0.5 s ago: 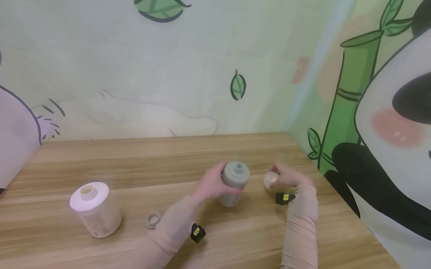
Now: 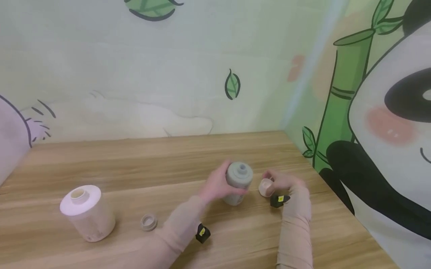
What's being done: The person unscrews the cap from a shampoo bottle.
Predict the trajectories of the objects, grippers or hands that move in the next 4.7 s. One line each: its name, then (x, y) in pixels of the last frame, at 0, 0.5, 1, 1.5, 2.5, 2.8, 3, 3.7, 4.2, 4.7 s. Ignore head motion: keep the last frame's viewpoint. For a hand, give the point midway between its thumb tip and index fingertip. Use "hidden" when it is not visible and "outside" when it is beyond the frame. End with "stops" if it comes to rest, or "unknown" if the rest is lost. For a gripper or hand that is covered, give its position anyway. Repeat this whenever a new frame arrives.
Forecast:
left hand: (238, 175) (235, 175) (191, 167) (172, 189) (164, 191) unknown
right hand: (259, 183) (255, 176) (222, 147) (187, 180) (181, 189) (183, 192) stops

